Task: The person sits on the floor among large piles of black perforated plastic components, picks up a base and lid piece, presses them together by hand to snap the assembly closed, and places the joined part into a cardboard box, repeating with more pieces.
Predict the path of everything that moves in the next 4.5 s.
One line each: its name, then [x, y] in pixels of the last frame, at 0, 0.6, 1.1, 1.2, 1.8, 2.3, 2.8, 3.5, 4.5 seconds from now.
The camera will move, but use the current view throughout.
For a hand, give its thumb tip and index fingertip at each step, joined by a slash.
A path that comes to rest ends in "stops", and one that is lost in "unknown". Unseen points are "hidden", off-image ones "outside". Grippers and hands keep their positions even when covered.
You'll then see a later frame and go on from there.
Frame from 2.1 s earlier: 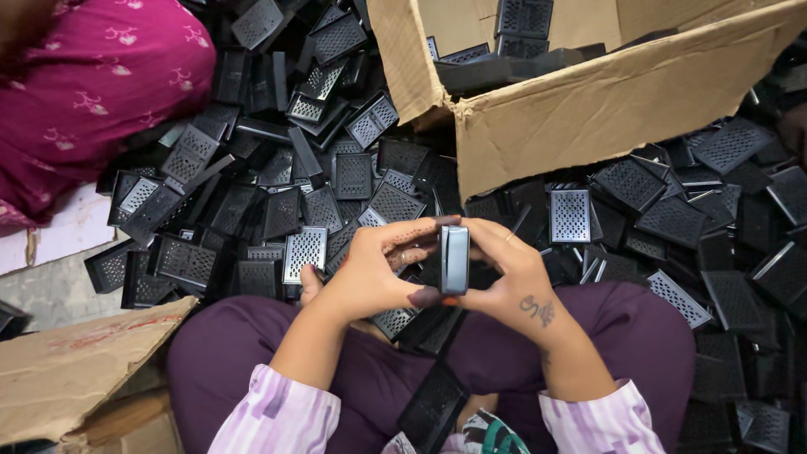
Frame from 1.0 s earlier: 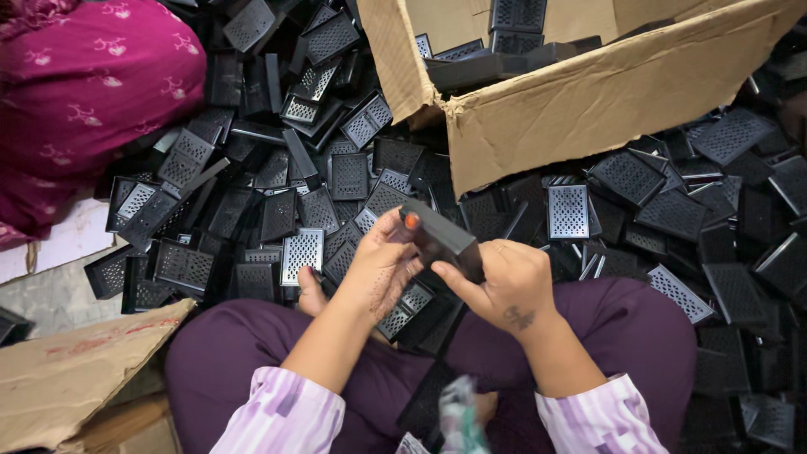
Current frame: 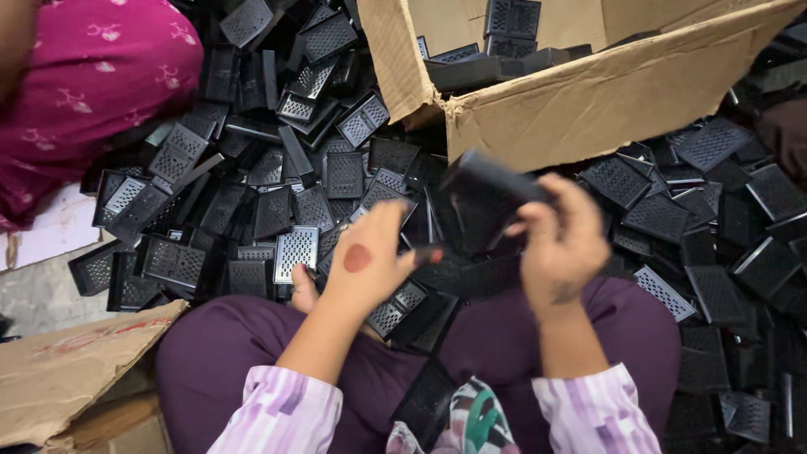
black perforated plastic case: [492, 199] [520, 47] [446, 34] stops
black perforated plastic case: hidden hidden [422, 263] [426, 269] [422, 242] [409, 233] [410, 227] [434, 228] [415, 222]
left hand: [432, 261]/[404, 222] [414, 318]/[397, 272] [413, 279]/[402, 247] [414, 274]/[403, 239] [431, 218]/[397, 197] [400, 222]/[399, 194] [413, 218]/[406, 190] [465, 273]/[435, 201] [368, 193]/[420, 197]
right hand: [532, 197]/[549, 175] [570, 116]/[584, 71] [446, 280]/[445, 244] [444, 273]/[446, 251] [453, 226]/[426, 211] [424, 261]/[427, 208] [417, 281]/[421, 218] [433, 284]/[438, 217] [454, 249]/[441, 222]

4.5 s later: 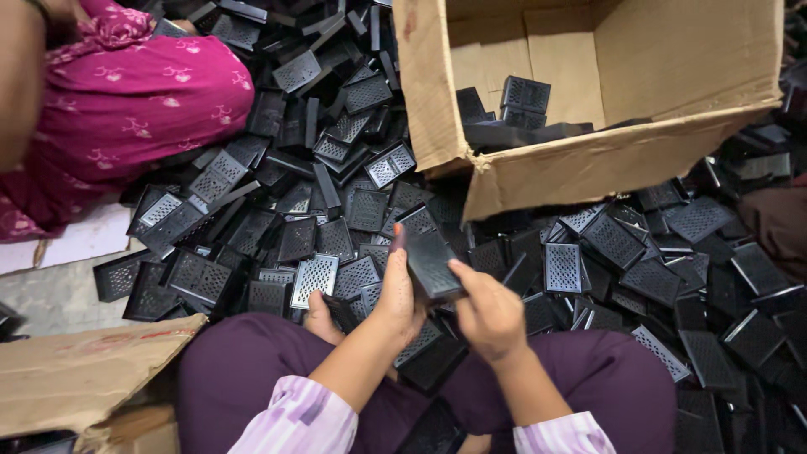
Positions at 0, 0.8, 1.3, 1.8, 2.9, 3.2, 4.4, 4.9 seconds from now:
black perforated plastic case half: hidden hidden hidden [431, 256] [455, 260] [452, 252] [467, 268] [470, 254]
black perforated plastic case half: hidden hidden hidden [488, 285] [478, 237] [474, 248] [478, 269] [534, 248]
left hand: [390, 232]/[435, 241] [421, 307]/[420, 294] [444, 333]/[438, 312] [436, 287]/[425, 263] [473, 263]/[448, 226] [467, 269]/[455, 217] [484, 311]/[478, 234] [473, 287]/[458, 210]
right hand: [467, 290]/[458, 264] [499, 246]/[502, 238] [462, 290]/[474, 252] [489, 296]/[491, 264] [483, 266]/[503, 221] [485, 289]/[489, 238] [487, 308]/[486, 249] [518, 291]/[522, 223]

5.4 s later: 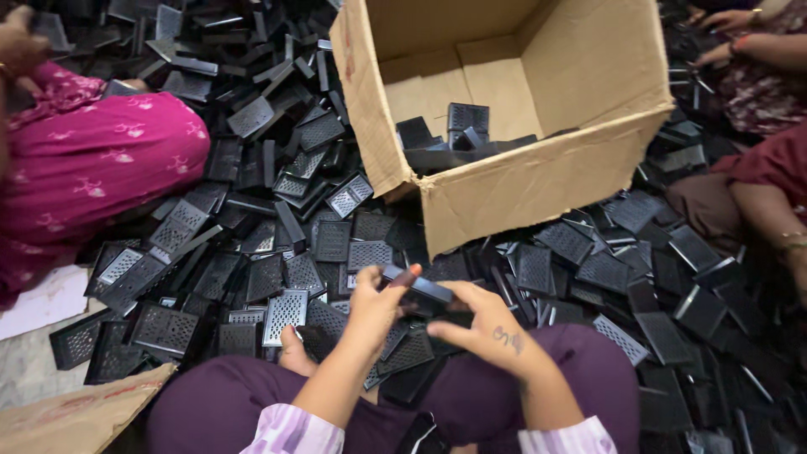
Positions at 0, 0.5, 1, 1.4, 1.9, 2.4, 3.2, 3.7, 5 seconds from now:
black perforated plastic case half: [406, 290] [407, 390] [412, 343] [425, 354] [440, 359] [395, 329] [414, 310] [430, 302] [439, 314]
black perforated plastic case half: hidden hidden hidden hidden hidden hidden [448, 327] [441, 300] [447, 314]
open cardboard box: [498, 111] [498, 111] [498, 111] [498, 111] [498, 111] [498, 111] [518, 128] [501, 115] [501, 115]
left hand: [412, 271]/[397, 265] [419, 395]/[405, 337] [417, 366]/[405, 334] [426, 367]/[414, 333] [429, 379]/[420, 352] [392, 323]/[375, 290] [422, 325]/[416, 297] [431, 317]/[430, 292] [437, 326]/[429, 296]
right hand: [438, 322]/[442, 287] outside outside [605, 419]/[600, 393] [601, 270]/[595, 241] [444, 279]/[465, 235] [430, 358]/[461, 297] [438, 342]/[436, 311] [441, 361]/[433, 320]

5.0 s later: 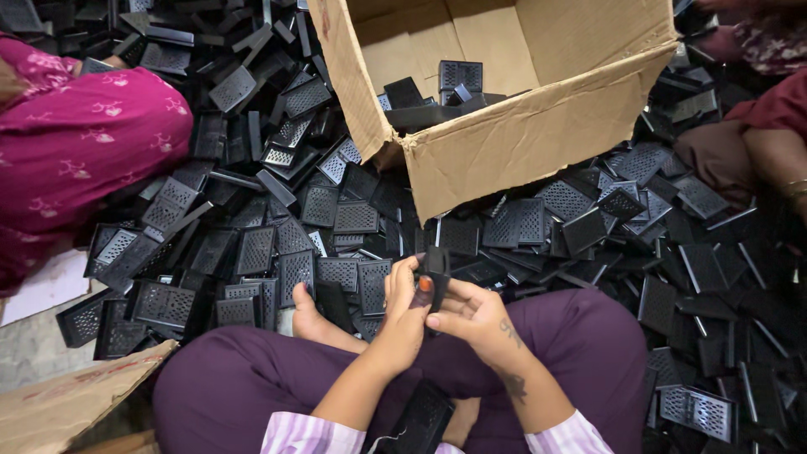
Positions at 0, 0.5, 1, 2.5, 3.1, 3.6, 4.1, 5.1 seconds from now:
black perforated plastic case half: hidden hidden hidden hidden [283, 188] [334, 217] [417, 271] [421, 271]
black perforated plastic case half: hidden hidden hidden hidden [464, 229] [440, 266] [444, 276] [424, 285]
left hand: [429, 286]/[421, 258] [448, 295]/[429, 259] [426, 281]/[420, 264] [393, 239]/[385, 231] [312, 187]/[300, 176] [338, 236]/[295, 201] [405, 302]/[404, 253] [408, 298]/[404, 257]
right hand: [435, 320]/[427, 282] [431, 317]/[445, 268] [422, 313]/[436, 305] [466, 235]/[492, 203] [465, 250]/[475, 218] [445, 276]/[451, 261] [438, 300]/[440, 249] [416, 311]/[425, 263]

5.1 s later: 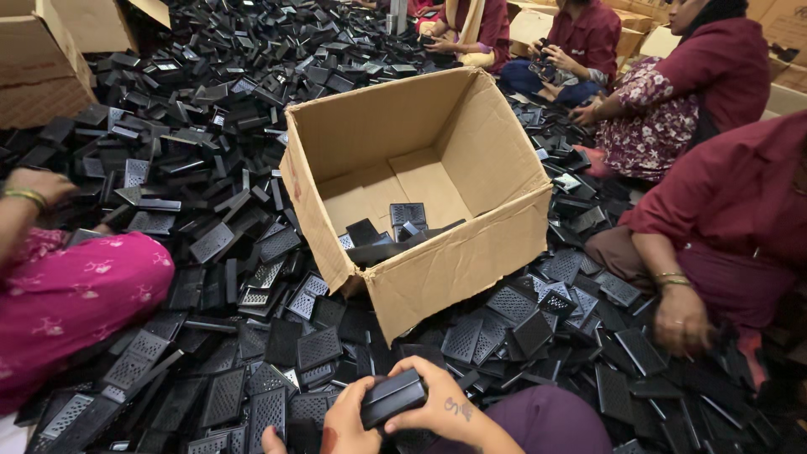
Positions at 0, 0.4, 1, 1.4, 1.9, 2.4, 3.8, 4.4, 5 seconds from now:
black perforated plastic case half: [391, 390] [387, 394] [432, 218] [406, 221] hidden hidden hidden hidden hidden
black perforated plastic case half: [396, 404] [391, 408] [428, 228] [403, 227] hidden hidden hidden hidden hidden
black perforated plastic case half: hidden hidden hidden hidden hidden [386, 413] [381, 431] [336, 396] [333, 375]
black perforated plastic case half: hidden hidden hidden hidden hidden [409, 380] [377, 373] [345, 376] [399, 375]
left hand: [382, 423]/[374, 377] [381, 420]/[361, 368] [387, 439]/[362, 381] [379, 419]/[351, 377] [397, 413]/[371, 378] [378, 417]/[364, 372] [330, 401]/[370, 381] [314, 399]/[335, 380] [345, 389]/[326, 362]
right hand: [390, 431]/[394, 379] [389, 430]/[393, 382] [429, 240]/[446, 203] [424, 236]/[445, 209] [443, 346]/[471, 308] [416, 399]/[420, 374] [390, 383]/[392, 402] [368, 435]/[363, 384] [419, 410]/[406, 369]

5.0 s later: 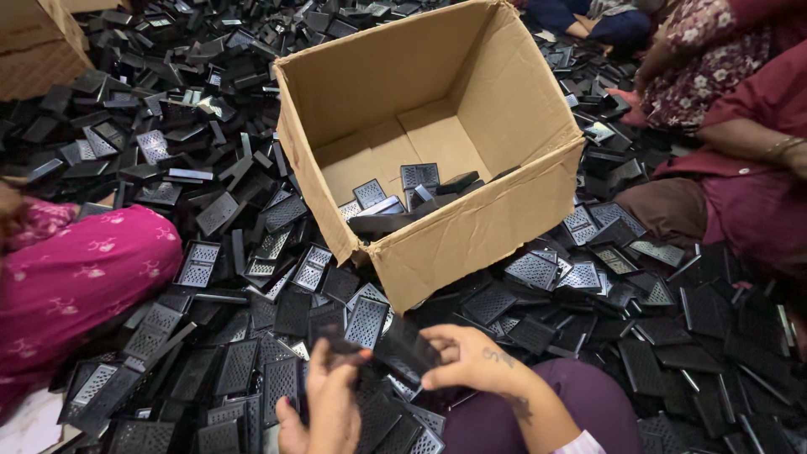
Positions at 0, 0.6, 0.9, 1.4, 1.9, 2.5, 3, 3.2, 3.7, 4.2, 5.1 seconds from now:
black perforated plastic case half: [343, 347] [372, 369] [358, 378] [369, 387] [377, 390] [389, 382] [409, 380] [398, 378] [391, 377] [396, 363] [387, 364]
black perforated plastic case half: [409, 351] [396, 378] hidden hidden hidden hidden hidden hidden hidden hidden hidden
black perforated plastic case half: hidden hidden hidden hidden hidden [467, 293] [423, 366] [414, 369] [423, 372] [422, 338] [403, 350]
left hand: [355, 362]/[336, 333] [349, 366]/[383, 347] [300, 377]/[346, 351] [288, 384]/[351, 343] [304, 377]/[365, 354] [374, 350]/[385, 356] [427, 396]/[397, 352] [429, 407]/[399, 354] [399, 416]/[387, 340] [408, 373]/[390, 333] [389, 366]/[370, 338]
right hand: [429, 388]/[416, 344] [395, 428]/[388, 378] [444, 373]/[458, 315] [436, 360]/[432, 330] [514, 316]/[524, 294] [471, 315]/[462, 282] [427, 355]/[421, 318] [410, 399]/[404, 342] [434, 415]/[414, 346] [427, 371]/[415, 324] [423, 372]/[403, 332]

